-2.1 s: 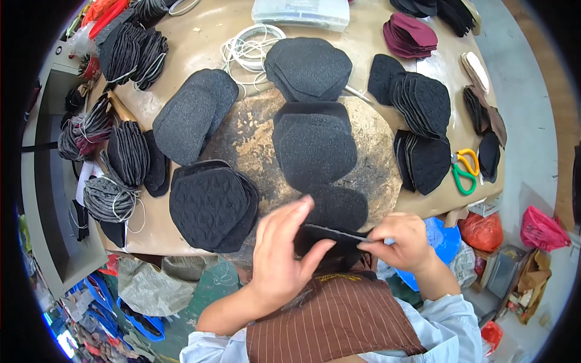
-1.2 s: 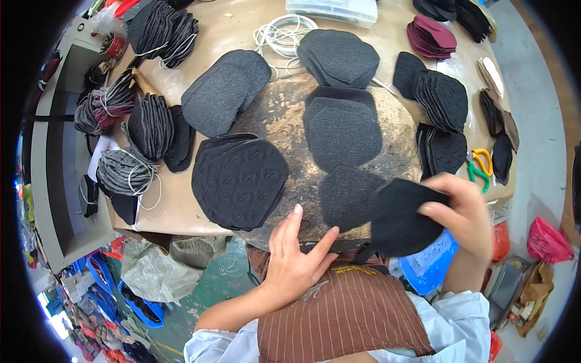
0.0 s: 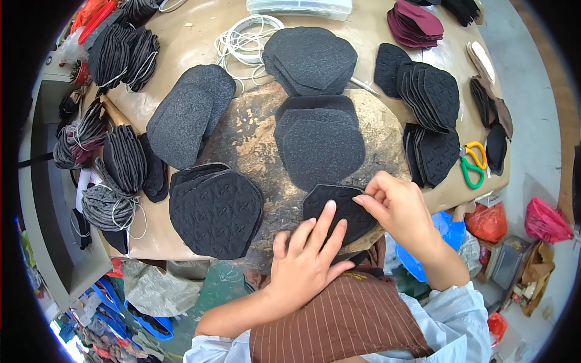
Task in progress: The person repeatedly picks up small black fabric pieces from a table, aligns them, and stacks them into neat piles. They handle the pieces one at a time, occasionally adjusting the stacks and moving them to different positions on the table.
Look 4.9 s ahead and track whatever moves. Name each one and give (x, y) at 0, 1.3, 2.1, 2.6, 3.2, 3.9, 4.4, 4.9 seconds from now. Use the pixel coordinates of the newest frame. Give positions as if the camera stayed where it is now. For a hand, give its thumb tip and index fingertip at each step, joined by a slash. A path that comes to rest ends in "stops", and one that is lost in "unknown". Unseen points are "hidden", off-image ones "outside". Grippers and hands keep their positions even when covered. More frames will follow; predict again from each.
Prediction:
black quilted fabric piece: (339, 211) (221, 220) (221, 220) (221, 220) (221, 220) hidden hidden hidden
black quilted fabric piece: (438, 157) (442, 159) (342, 215) (340, 214) (339, 245) (202, 197) stops
black quilted fabric piece: hidden hidden hidden hidden hidden (432, 161) (401, 185) (439, 166)
dark gray foam piece: hidden (322, 153) (322, 153) (322, 153) (322, 153) (322, 155) (335, 225) (335, 225)
left hand: (346, 264)/(338, 226) (327, 269)/(327, 243) (320, 272)/(323, 247) (323, 274)/(324, 248) (332, 251)/(292, 205) (321, 202)/(325, 185) (328, 266)/(325, 241) (324, 266)/(327, 243)
right hand: (362, 203)/(372, 195) (456, 173)/(462, 156) (367, 207)/(371, 195) (364, 206)/(368, 197) (372, 249)/(379, 233) (449, 166)/(456, 150) (415, 185)/(414, 159) (463, 170)/(471, 165)

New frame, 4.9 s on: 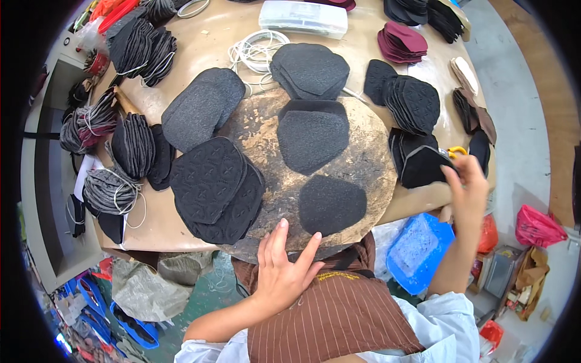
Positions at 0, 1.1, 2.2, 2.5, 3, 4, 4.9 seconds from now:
black quilted fabric piece: (425, 167) (415, 167) (342, 239) (344, 250) (348, 209) (337, 207) (235, 221)
black quilted fabric piece: hidden hidden (442, 188) (420, 153) stops
left hand: (317, 263)/(320, 237) (318, 263)/(321, 238) (327, 235)/(335, 225) (334, 248)/(337, 234) (300, 250)/(289, 237) (331, 261)/(326, 222) (229, 220)/(177, 186)
right hand: (447, 169)/(455, 164) (425, 167)/(434, 156) (449, 169)/(446, 161) (368, 223)/(364, 207) (357, 196)/(355, 191) (343, 196)/(345, 191) (348, 192)/(351, 176)

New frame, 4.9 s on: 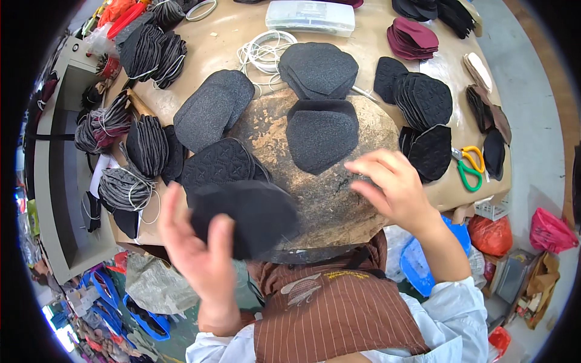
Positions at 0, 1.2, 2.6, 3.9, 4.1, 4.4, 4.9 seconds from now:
black quilted fabric piece: (243, 220) (221, 195) stops
black quilted fabric piece: (430, 152) (422, 185) (421, 166) (424, 154) stops
dark gray foam piece: (321, 142) (321, 142) (339, 197) (353, 230) (355, 232) (358, 225) (351, 191)
plain black fabric piece: hidden hidden hidden (347, 231) (350, 233) (353, 226) (301, 196)
left hand: (236, 220)/(186, 188) (332, 264)/(330, 235) (356, 224)/(358, 209) (325, 226)/(337, 220) (330, 232)/(340, 227) (342, 236)/(347, 232) (282, 219)/(282, 216)
right hand: (355, 192)/(358, 176) (440, 172)/(438, 159) (440, 153)/(438, 143) (351, 229)/(357, 219) (353, 233)/(359, 222) (357, 239)/(362, 223) (367, 210)/(364, 206)

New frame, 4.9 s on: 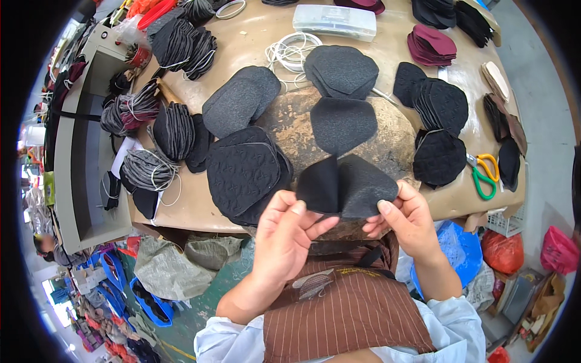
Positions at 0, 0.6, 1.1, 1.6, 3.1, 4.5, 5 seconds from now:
black quilted fabric piece: (439, 158) (439, 158) (439, 158) (437, 164) (361, 202) (243, 180) (243, 180)
black quilted fabric piece: hidden hidden hidden hidden (443, 157) (444, 159) (451, 168)
dark gray foam piece: (367, 187) (359, 199) (359, 199) (359, 199) hidden hidden hidden
plain black fabric piece: (319, 185) (273, 210) (520, 162) (507, 161) stops
left hand: (298, 205)/(299, 202) (219, 218)/(226, 202) (348, 250)/(354, 223) (344, 266)/(347, 232) (356, 262)/(360, 219) (355, 265)/(357, 224) (340, 261)/(341, 227)
right hand: (380, 206)/(378, 201) (398, 212)/(404, 199) (521, 171)/(527, 162) (443, 172)/(452, 156) (373, 198)/(384, 193) (445, 170)/(462, 142) (457, 184)/(468, 171)

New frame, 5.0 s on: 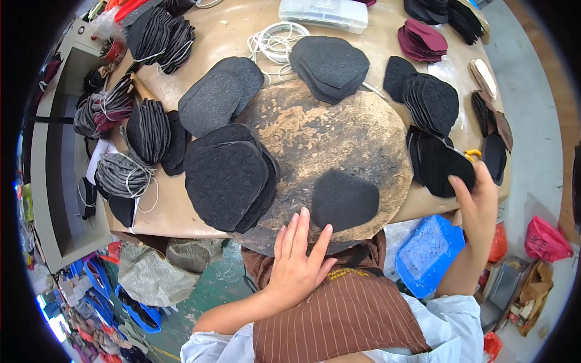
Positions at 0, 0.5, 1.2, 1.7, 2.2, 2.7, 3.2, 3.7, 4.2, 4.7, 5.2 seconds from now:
stack of black quilted fabric pieces: (232, 178) (232, 178) (232, 178) (232, 178) (232, 178) (232, 178) (232, 178) (233, 180) (228, 237) (284, 203) (289, 216)
black quilted fabric piece: (444, 166) (349, 207) (347, 203) (346, 202) (346, 200) (356, 210) (218, 182) (229, 182) (227, 242) hidden hidden
left hand: (330, 261)/(330, 228) (324, 260)/(326, 234) (320, 263)/(325, 235) (326, 264)/(327, 235) (336, 265)/(336, 222) (356, 230)/(342, 172) (203, 181)/(170, 157) (214, 187)/(188, 166) (224, 243)/(190, 208) (295, 243)/(225, 179) (308, 243)/(254, 188)
right hand: (448, 180)/(458, 168) (370, 207)/(371, 200) (368, 202)/(371, 192) (368, 204)/(371, 195) (366, 202)/(369, 200) (377, 220)/(390, 215) (434, 159)/(448, 136) (384, 184)/(387, 141) (244, 244)/(238, 181) (313, 250)/(323, 150) (310, 254)/(297, 171)

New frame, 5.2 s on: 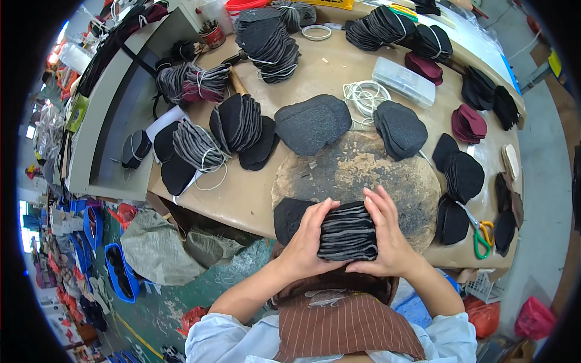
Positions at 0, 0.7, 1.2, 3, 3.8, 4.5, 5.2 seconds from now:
stack of black quilted fabric pieces: (348, 231) (343, 233) (335, 243) (289, 209) stops
black quilted fabric piece: (455, 221) (455, 221) (455, 221) (455, 221) (451, 223) (460, 238) (387, 240)
dark gray foam piece: (402, 128) (402, 128) (402, 128) (402, 128) (411, 126) (383, 234) hidden
left hand: (347, 261)/(332, 201) (345, 262)/(324, 199) (294, 236)/(272, 205) (292, 207)/(263, 162) (412, 152)/(410, 148) (353, 281)/(362, 256) (344, 283)/(360, 259)
right hand: (348, 269)/(367, 199) (347, 262)/(344, 207) (351, 269)/(332, 195) (451, 222)/(452, 205) (452, 233)/(467, 213) (467, 241)/(472, 237) (392, 232)/(397, 226)

